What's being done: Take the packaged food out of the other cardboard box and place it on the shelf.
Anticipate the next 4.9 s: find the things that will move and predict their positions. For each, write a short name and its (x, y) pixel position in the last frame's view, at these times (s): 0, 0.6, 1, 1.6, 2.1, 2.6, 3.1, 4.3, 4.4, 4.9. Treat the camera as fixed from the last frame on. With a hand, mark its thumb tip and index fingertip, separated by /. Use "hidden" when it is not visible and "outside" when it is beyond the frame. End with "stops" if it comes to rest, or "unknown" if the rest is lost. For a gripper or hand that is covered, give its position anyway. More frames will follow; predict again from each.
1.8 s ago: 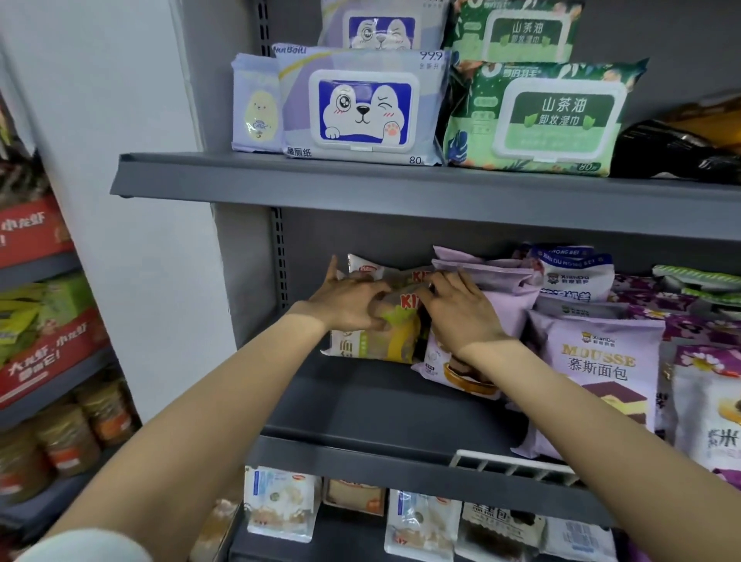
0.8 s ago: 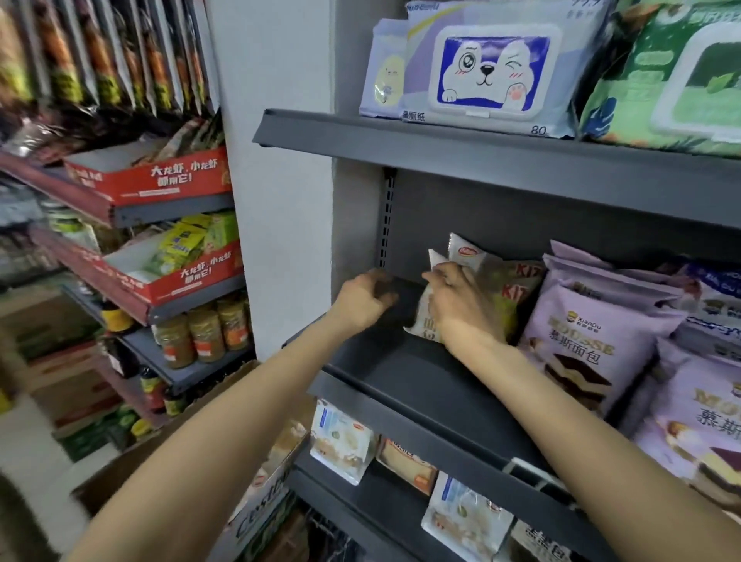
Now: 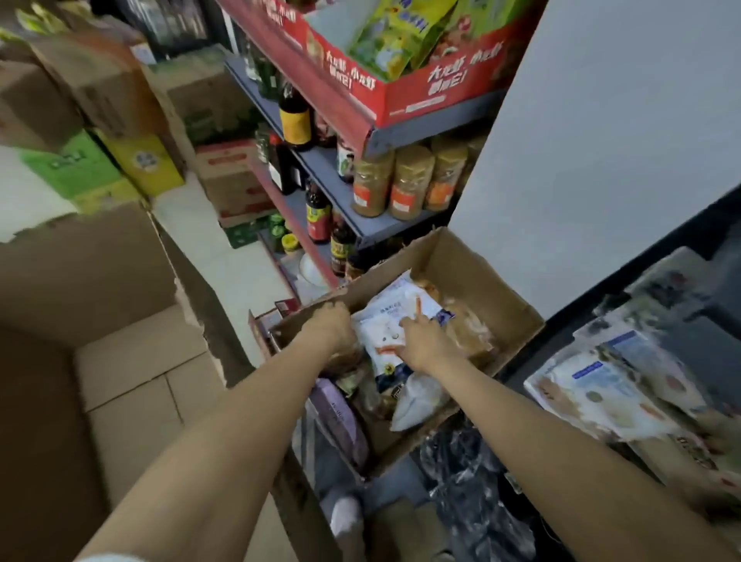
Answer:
white and yellow pineapple bread packet: (417, 400) (417, 400) (420, 402) (446, 328) (640, 383) hidden hidden outside outside outside
white and blue blueberry toast packet: (384, 334) (384, 334) (398, 334) (397, 280) (467, 239) hidden hidden hidden hidden hidden
left hand: (356, 329)/(342, 312) (355, 356)/(347, 318) (393, 337)/(360, 332) (386, 289)/(385, 291) (429, 213)/(425, 234) unknown
right hand: (396, 345)/(403, 321) (404, 356)/(423, 353) (411, 386)/(445, 351) (457, 332)/(470, 286) (606, 443)/(732, 243) unknown

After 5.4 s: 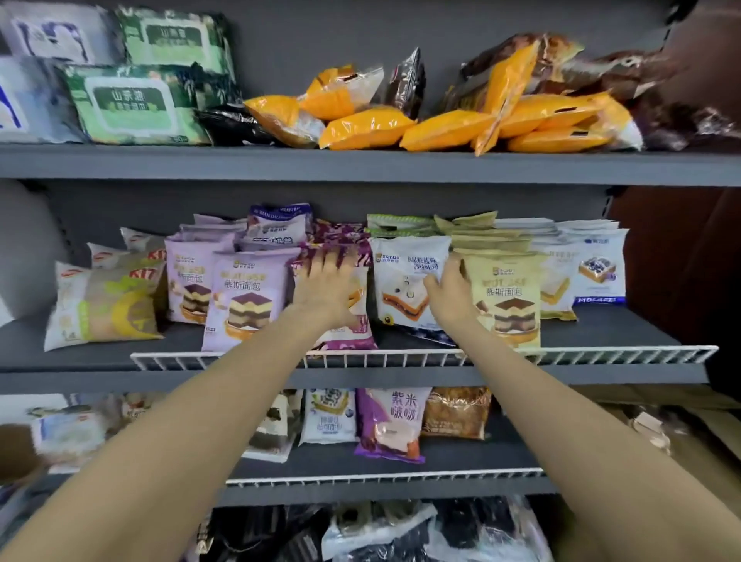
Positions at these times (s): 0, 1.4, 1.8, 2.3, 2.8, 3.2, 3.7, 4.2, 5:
left hand: (361, 323)/(350, 243) outside outside outside outside outside outside outside outside
right hand: (431, 275)/(442, 259) (29, 417)/(15, 427) outside outside outside outside outside outside (7, 324)/(8, 316)

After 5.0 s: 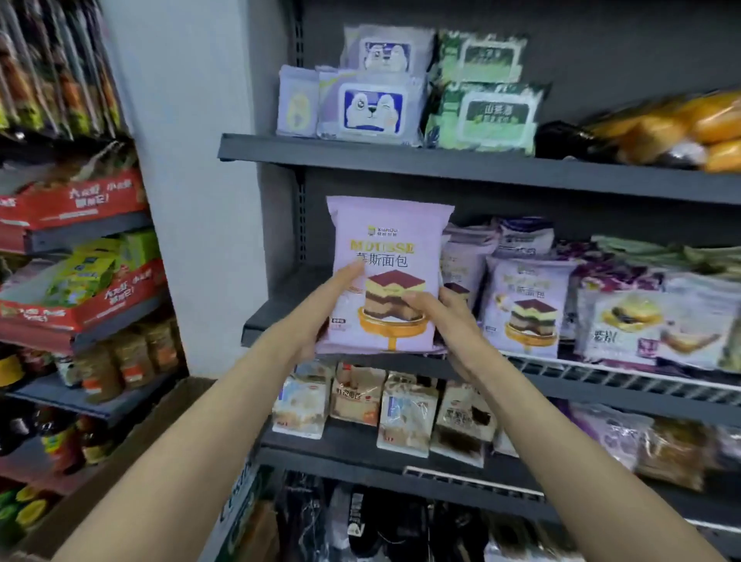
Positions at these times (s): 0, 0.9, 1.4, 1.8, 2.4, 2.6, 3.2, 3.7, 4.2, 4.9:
white and blue blueberry toast packet: hidden (388, 254) (467, 268) outside outside outside outside outside hidden hidden
purple mousse bread packet: (386, 276) (448, 293) (444, 282) stops
left hand: (365, 266)/(386, 283) (381, 265)/(387, 247) (458, 274)/(467, 253) outside/(716, 239) outside outside outside outside (549, 469)/(547, 470) (131, 499)/(118, 511)
right hand: (403, 299)/(397, 293) (467, 325)/(473, 269) (490, 260)/(484, 259) outside outside outside outside outside (605, 441)/(580, 445) (191, 483)/(199, 477)

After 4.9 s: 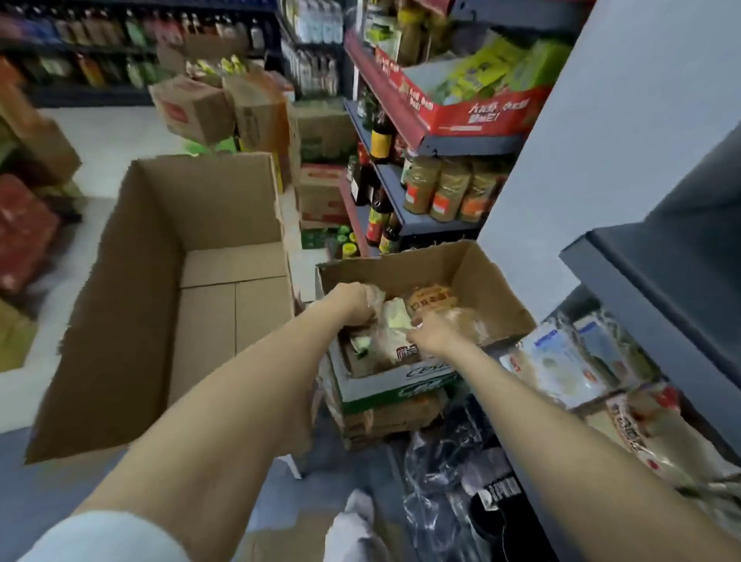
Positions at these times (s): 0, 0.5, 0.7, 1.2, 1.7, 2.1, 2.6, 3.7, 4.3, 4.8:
round bread in clear bag: (365, 301) (363, 297) (367, 308) (370, 265) (405, 128) (565, 74) (692, 102) outside outside outside
round bread in clear bag: (396, 345) (396, 345) (395, 347) (420, 279) (444, 133) outside outside outside stops
left hand: (369, 302)/(360, 300) (365, 318)/(360, 277) (360, 313)/(361, 286) (386, 250)/(356, 242) (413, 118)/(386, 95) (589, 37)/(542, 2) outside/(700, 3) outside outside (699, 114)/(724, 106)
right hand: (409, 333)/(417, 333) (408, 348)/(407, 324) (425, 347)/(422, 344) (459, 282)/(454, 286) (593, 90)/(578, 113) outside outside outside outside outside

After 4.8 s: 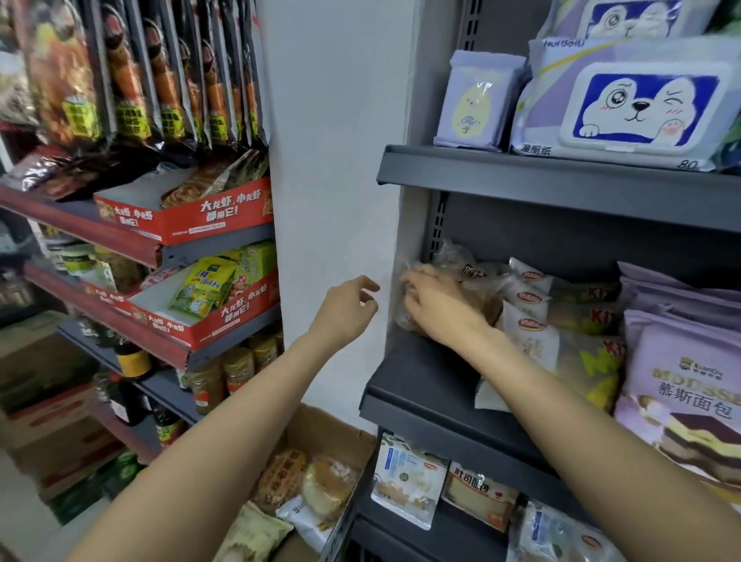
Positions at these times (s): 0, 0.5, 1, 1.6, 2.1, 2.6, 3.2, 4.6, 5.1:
round bread in clear bag: (446, 304) (455, 292) stops
round bread in clear bag: (281, 476) (281, 476) (281, 476) (277, 473) (208, 441) (149, 345) (287, 372) (415, 330) (424, 361)
round bread in clear bag: (328, 484) (328, 484) (321, 480) (312, 468) (244, 432) (277, 362) (352, 296) hidden (434, 305)
left hand: (371, 298)/(379, 285) (224, 448)/(229, 453) (254, 492)/(254, 488) (259, 475)/(260, 465) (189, 419)/(200, 409) (222, 306)/(233, 317) (264, 287)/(271, 277) (388, 306)/(351, 258) (414, 376)/(409, 315)
right hand: (410, 289)/(399, 278) (274, 455)/(271, 450) (296, 489)/(304, 458) (318, 437)/(308, 445) (271, 388)/(257, 398) (249, 291)/(280, 291) (376, 305)/(386, 277) (426, 320)/(454, 283) (437, 373)/(435, 324)

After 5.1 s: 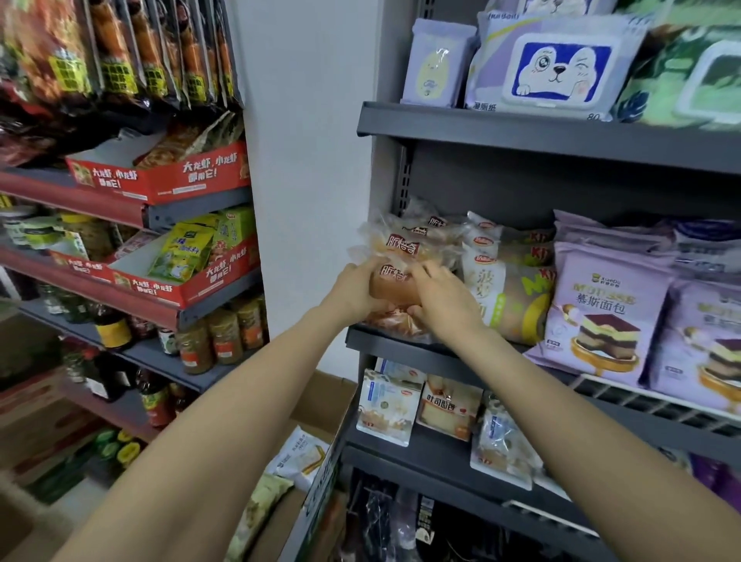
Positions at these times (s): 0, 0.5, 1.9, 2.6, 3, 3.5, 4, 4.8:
pale green bread packet: (257, 510) (257, 510) (238, 474) (228, 384) (490, 353) outside outside outside
white and yellow toast packet: (300, 457) (300, 457) (293, 452) (328, 369) (651, 386) outside outside outside
left hand: (392, 307)/(385, 259) (294, 333)/(291, 317) (252, 488)/(215, 489) (274, 367)/(212, 357) (532, 352)/(468, 316) outside outside outside
right hand: (411, 303)/(408, 264) (318, 330)/(311, 318) (279, 451)/(291, 432) (305, 366)/(326, 348) (633, 363)/outside outside outside outside

